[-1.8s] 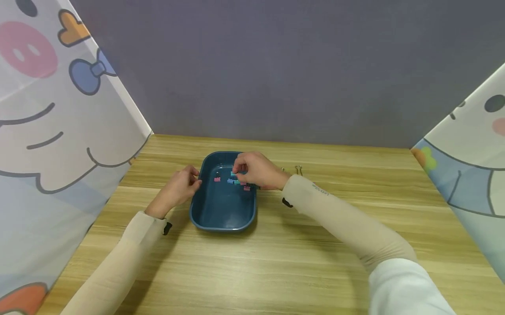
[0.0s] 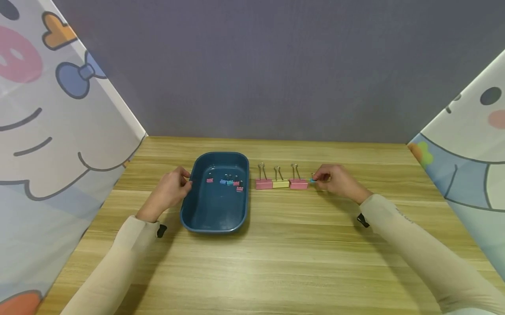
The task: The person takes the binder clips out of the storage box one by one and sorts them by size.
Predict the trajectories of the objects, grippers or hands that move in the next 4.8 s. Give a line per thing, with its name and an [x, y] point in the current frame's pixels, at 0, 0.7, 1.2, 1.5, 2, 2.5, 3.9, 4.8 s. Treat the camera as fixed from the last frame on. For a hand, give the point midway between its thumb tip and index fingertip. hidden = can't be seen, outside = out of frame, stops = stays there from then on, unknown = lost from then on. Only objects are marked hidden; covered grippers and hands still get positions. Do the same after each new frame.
right hand: [317, 184] [318, 188] [316, 185] [304, 180] [279, 178] [255, 175] [224, 184] [221, 185]

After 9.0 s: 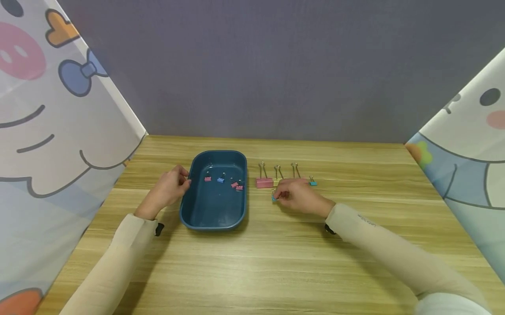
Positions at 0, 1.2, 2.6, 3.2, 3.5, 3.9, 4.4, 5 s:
small teal binder clip: [274, 199] [262, 204] stops
right hand: [277, 203] [263, 204] [232, 187] [224, 187] [226, 188] [232, 187] [232, 186] [228, 189]

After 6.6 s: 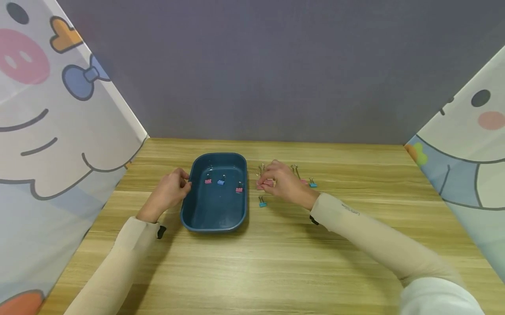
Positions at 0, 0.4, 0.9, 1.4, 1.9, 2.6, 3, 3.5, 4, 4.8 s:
small pink binder clip: [258, 186] [268, 198] [270, 202] stops
right hand: [258, 189] [269, 203] [270, 207] [268, 210] [265, 195] [247, 187] [233, 191] [228, 193] [234, 192] [232, 193]

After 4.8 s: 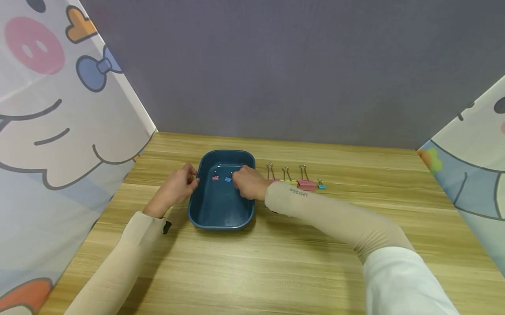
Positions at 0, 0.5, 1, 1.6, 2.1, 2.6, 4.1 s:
small pink binder clip: hidden hidden [235, 190] [235, 183] [255, 180] [279, 187] [284, 204]
right hand: [241, 191] [239, 193] [235, 194] [232, 187] [255, 182] [278, 191] [283, 207]

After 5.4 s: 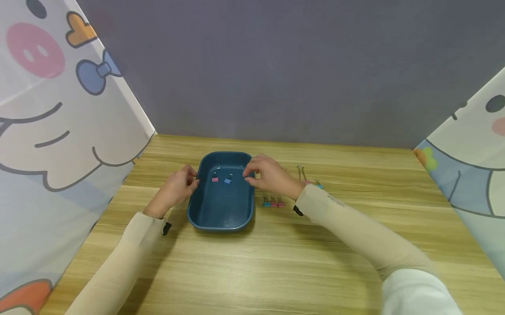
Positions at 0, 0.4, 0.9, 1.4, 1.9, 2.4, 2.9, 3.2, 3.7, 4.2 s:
small blue binder clip: [227, 181] [227, 181] [227, 181] [226, 180] [225, 182] [225, 184] [224, 181] [230, 179] [242, 178] [261, 179]
right hand: [243, 181] [229, 184] [222, 183] [224, 183] [224, 185] [224, 187] [223, 184] [229, 183] [243, 182] [263, 182]

